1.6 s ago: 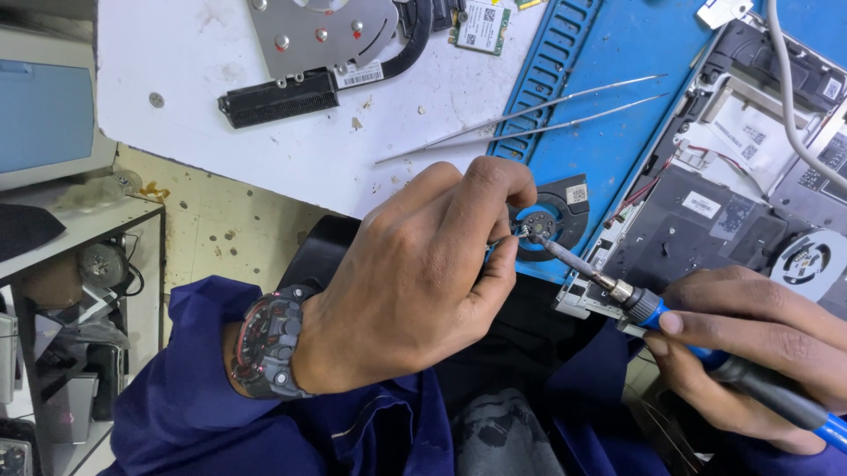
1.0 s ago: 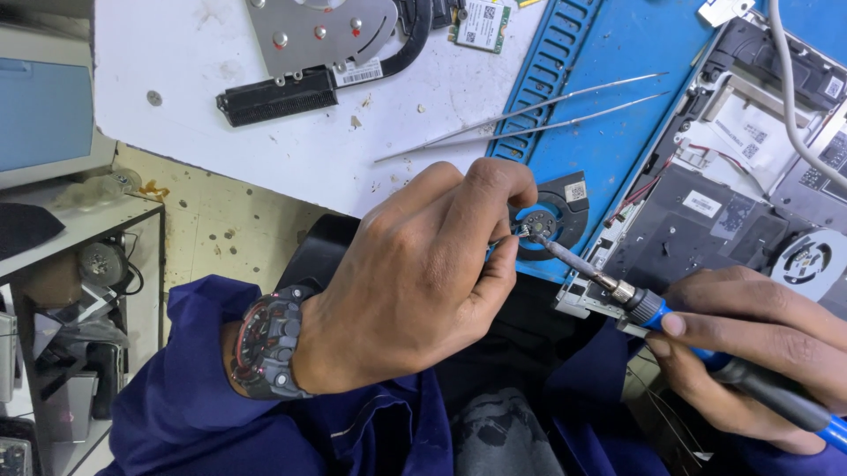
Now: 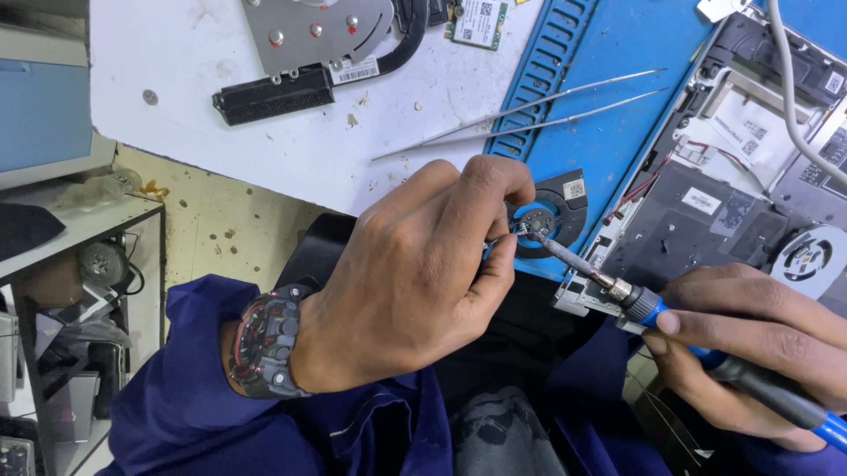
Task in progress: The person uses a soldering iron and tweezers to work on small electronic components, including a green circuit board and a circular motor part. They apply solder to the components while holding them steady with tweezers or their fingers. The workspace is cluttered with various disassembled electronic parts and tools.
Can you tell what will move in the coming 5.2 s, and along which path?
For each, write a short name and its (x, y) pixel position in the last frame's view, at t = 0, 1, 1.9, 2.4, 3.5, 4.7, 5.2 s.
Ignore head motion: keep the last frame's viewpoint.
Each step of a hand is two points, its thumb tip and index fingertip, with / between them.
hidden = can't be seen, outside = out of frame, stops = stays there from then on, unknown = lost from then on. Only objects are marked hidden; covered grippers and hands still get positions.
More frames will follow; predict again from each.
blue-handled soldering iron: (687, 336) (724, 325) (713, 316) (705, 315) (701, 329) (686, 333) (684, 334)
left hand: (492, 225)/(524, 205) (516, 245)/(535, 217) (531, 235)/(539, 236) (527, 236)/(533, 235) (519, 233)/(512, 238) (514, 231)/(500, 236) (515, 231)/(497, 238)
right hand: (654, 339)/(660, 322) (694, 335)/(710, 303) (690, 340)/(707, 297) (690, 339)/(704, 297) (678, 329)/(684, 295) (667, 341)/(653, 303) (661, 338)/(657, 305)

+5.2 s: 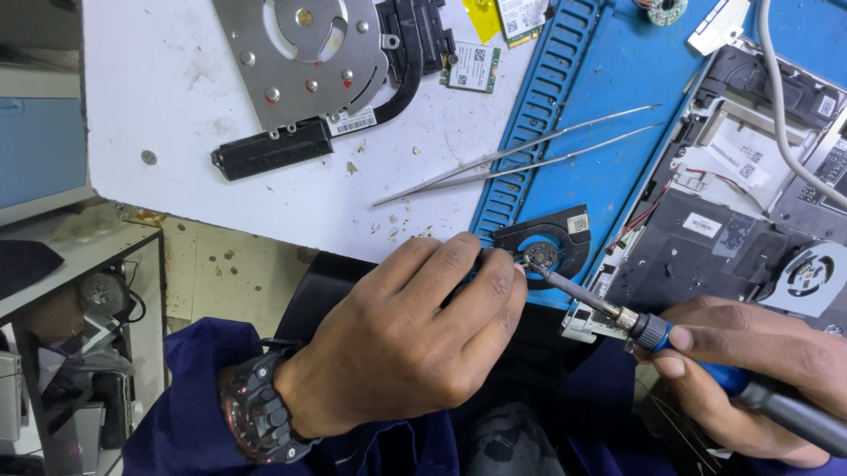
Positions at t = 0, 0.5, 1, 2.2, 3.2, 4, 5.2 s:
blue-handled soldering iron: (695, 358) (708, 356) (732, 357) (719, 347) (716, 348) (711, 349) (720, 353)
left hand: (523, 274)/(505, 279) (522, 271)/(501, 283) (513, 266)/(488, 284) (513, 273)/(489, 281) (513, 274)/(486, 278) stops
right hand: (672, 362)/(667, 330) (689, 359)/(689, 326) (705, 370)/(727, 336) (692, 346)/(706, 314) (694, 352)/(700, 318) (687, 350)/(693, 318) (703, 358)/(708, 321)

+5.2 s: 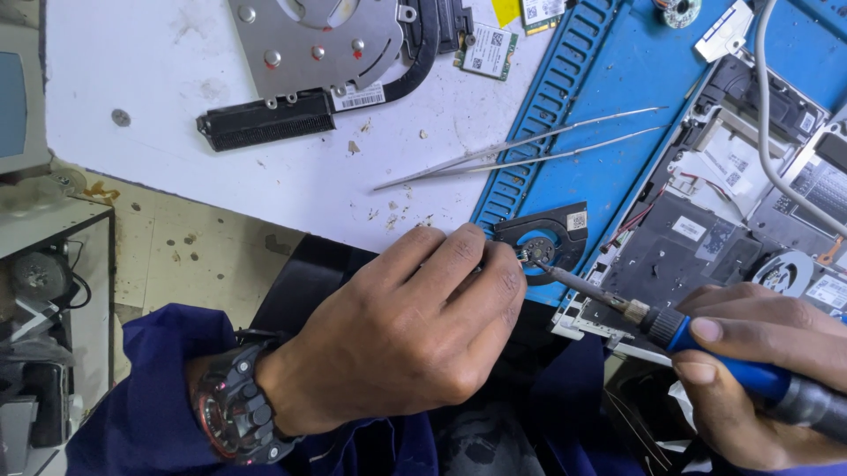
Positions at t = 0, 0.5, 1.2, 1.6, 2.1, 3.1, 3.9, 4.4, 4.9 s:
blue-handled soldering iron: (712, 353) (723, 349) (736, 353) (761, 360) (779, 350) (834, 421) (825, 420) (746, 361) (732, 364)
long metal tweezers: (513, 153) (513, 153) (513, 153) (513, 153) (513, 153) hidden outside (489, 261) (407, 462)
black fan housing with motor and wires: (541, 243) (541, 243) (541, 243) (541, 243) (541, 243) (541, 243) (541, 243) (550, 241) (559, 229)
left hand: (527, 266)/(495, 274) (530, 263)/(497, 273) (530, 266)/(505, 279) (549, 328)/(516, 328) (581, 342)/(556, 338) unknown
right hand: (696, 358)/(702, 322) (723, 355)/(733, 330) (738, 364)/(752, 332) (784, 382)/(783, 337) (808, 376)/(811, 332) (806, 416)/(817, 388) (790, 415)/(800, 384) (747, 368)/(751, 339) (735, 372)/(744, 340)

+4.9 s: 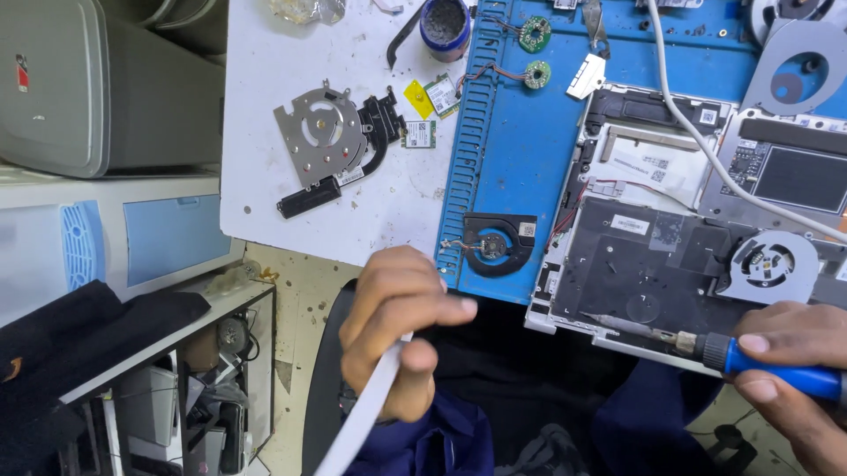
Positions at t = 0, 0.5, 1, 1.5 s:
blue-handled soldering iron: (737, 361) (744, 358) (682, 327) (692, 335)
long metal tweezers: (375, 394) (383, 361) (467, 309) (468, 320)
left hand: (424, 349)/(465, 299) (395, 347)/(397, 332) (441, 319)/(439, 318) (461, 333)/(424, 343)
right hand: (745, 371)/(743, 334) (782, 383)/(770, 352) (688, 344)/(687, 305) (701, 357)/(701, 316)

